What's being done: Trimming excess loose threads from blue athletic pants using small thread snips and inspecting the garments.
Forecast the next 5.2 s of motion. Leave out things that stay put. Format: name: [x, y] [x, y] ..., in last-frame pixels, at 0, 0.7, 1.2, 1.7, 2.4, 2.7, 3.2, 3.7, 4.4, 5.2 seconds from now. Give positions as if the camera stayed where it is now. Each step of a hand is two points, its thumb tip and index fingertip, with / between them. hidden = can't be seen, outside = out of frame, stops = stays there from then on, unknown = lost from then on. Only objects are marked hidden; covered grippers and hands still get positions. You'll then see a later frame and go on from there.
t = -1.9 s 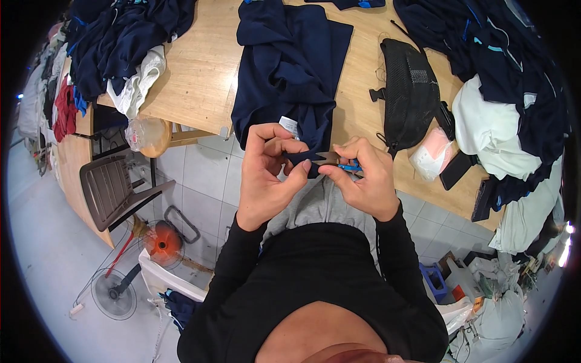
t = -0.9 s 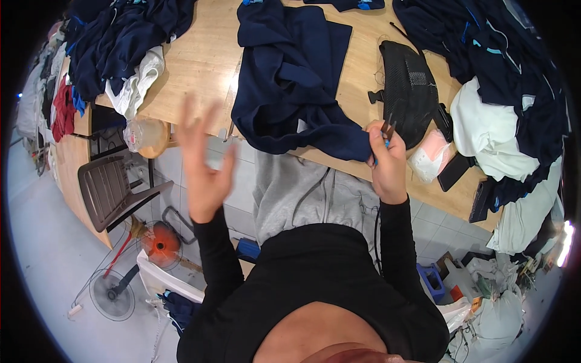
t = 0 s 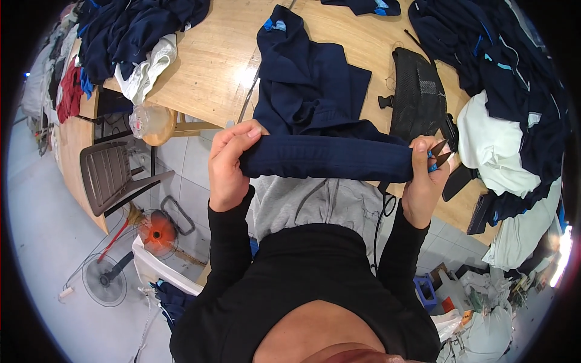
navy athletic pants with blue stripes: [313, 109] [317, 106] [327, 120] [322, 128] [324, 133] [321, 132] [320, 135] [322, 138] [321, 126] [314, 126]
blue-handled thread snips: [436, 161] [382, 182] [443, 172] [461, 165] [460, 153] [374, 174] [413, 167] [454, 166] [462, 157] [368, 133]
left hand: [248, 134]/[259, 128] [316, 166]/[322, 158] [286, 175]/[295, 138] [255, 182]/[266, 134] [256, 173]/[264, 133] [292, 184]/[301, 145] [274, 183]/[276, 145] [245, 198]/[244, 142] [232, 161]/[220, 118] [270, 145]/[260, 133]
right hand: [420, 139]/[413, 147] [348, 176]/[359, 172] [414, 153]/[420, 166] [442, 145]/[441, 154] [445, 134]/[446, 135] [344, 165]/[337, 122] [385, 148]/[386, 155] [433, 141]/[428, 147] [451, 133]/[446, 134] [362, 131]/[367, 119]

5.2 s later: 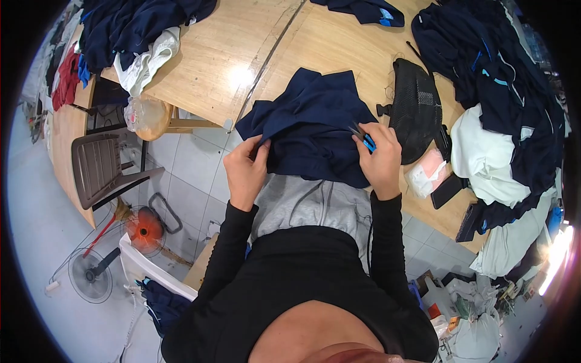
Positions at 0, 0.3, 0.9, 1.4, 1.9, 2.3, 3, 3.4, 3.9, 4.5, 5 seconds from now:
navy athletic pants with blue stripes: [312, 129] [315, 137] [333, 143] [337, 145] [355, 140] [348, 135] [352, 125] stops
blue-handled thread snips: [365, 139] [393, 147] [449, 156] [458, 165] [456, 158] [423, 159] [365, 172] [375, 164] [358, 170] stops
left hand: [268, 146]/[258, 133] [254, 124]/[270, 113] [244, 144]/[241, 159] [238, 147]/[261, 157] [259, 160]/[294, 103] [279, 186]/[302, 101] [324, 154]/[336, 130] [326, 157]/[324, 125] [329, 161]/[325, 128] [330, 160]/[327, 127] [327, 162]/[326, 133]
right hand: [359, 137]/[365, 125] [376, 148]/[378, 141] [439, 145]/[440, 141] [445, 154]/[449, 148] [448, 143]/[446, 136] [404, 142]/[404, 132] [353, 162]/[354, 151] [358, 164]/[373, 151] [336, 170]/[359, 157] [344, 166]/[362, 160] [339, 166]/[358, 160]

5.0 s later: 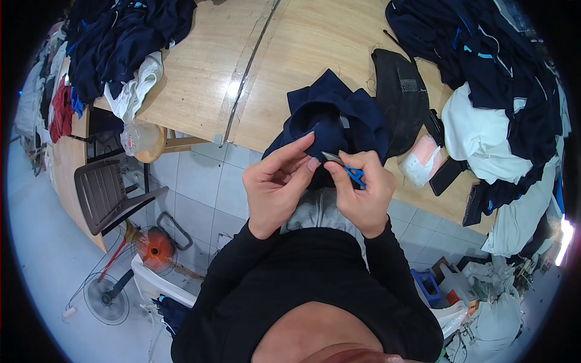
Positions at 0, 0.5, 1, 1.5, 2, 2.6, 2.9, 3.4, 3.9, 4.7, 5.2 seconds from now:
navy athletic pants with blue stripes: [331, 124] [332, 121] [331, 125] [332, 126] [333, 126] [333, 125] [333, 126] [332, 126] [324, 141] [295, 52] [300, 77]
blue-handled thread snips: [347, 168] [343, 176] [361, 175] [338, 169] [342, 167] [349, 165] [349, 165] [351, 165] [365, 137] [402, 145] [372, 157]
left hand: [312, 165]/[307, 136] [316, 168]/[319, 138] [311, 163]/[308, 136] [309, 161]/[303, 134] [309, 158]/[302, 132] [306, 159]/[295, 135] [308, 161]/[297, 136] [307, 162]/[300, 135] [287, 168]/[272, 150] [210, 132]/[202, 113] [312, 129]/[312, 109]
right hand: [324, 168]/[342, 159] [332, 163]/[332, 157] [335, 169]/[350, 158] [318, 172]/[338, 158] [322, 167]/[339, 160] [329, 166]/[348, 157] [328, 166]/[346, 156] [329, 166]/[346, 155] [355, 137]/[365, 123] [391, 126]/[392, 122] [361, 144]/[361, 132]

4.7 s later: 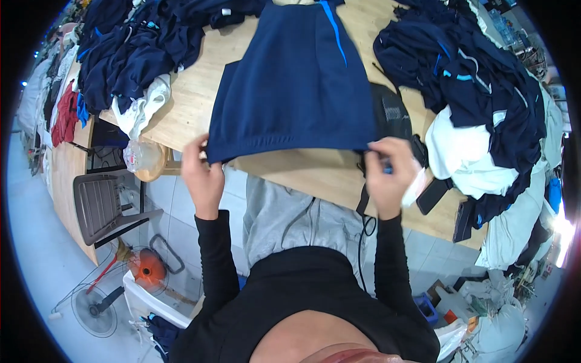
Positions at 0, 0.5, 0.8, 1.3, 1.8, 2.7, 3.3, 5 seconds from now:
navy athletic pants with blue stripes: [292, 86] [296, 108] [292, 108] [291, 108] [284, 128] [284, 129] [284, 129] [260, 115]
blue-handled thread snips: [386, 166] [360, 180] [341, 191] [343, 191] [327, 155] [325, 152] [342, 152] [369, 171]
left hand: [214, 154]/[208, 136] [306, 156]/[306, 137] [278, 129]/[278, 109] [331, 134]/[329, 117] [313, 167]/[310, 144] unknown
right hand: [376, 150]/[376, 146] [350, 168]/[350, 157] [343, 188]/[337, 167] [339, 190]/[336, 179] [323, 155]/[327, 147] [327, 153]/[330, 147] [327, 146]/[330, 149] [352, 163]/[346, 161]

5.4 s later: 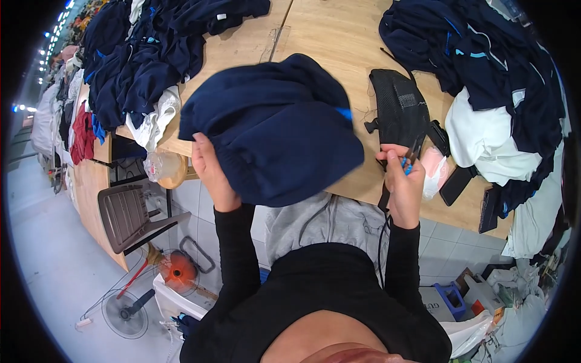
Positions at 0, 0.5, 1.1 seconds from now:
navy athletic pants with blue stripes: [274, 129] [298, 124] [299, 120]
blue-handled thread snips: [409, 161] [380, 160] [370, 169]
left hand: [194, 135]/[213, 132] [240, 167]/[232, 161] [282, 124]/[279, 126]
right hand: [391, 152]/[385, 148] [364, 149]/[362, 147] [353, 163]/[353, 157]

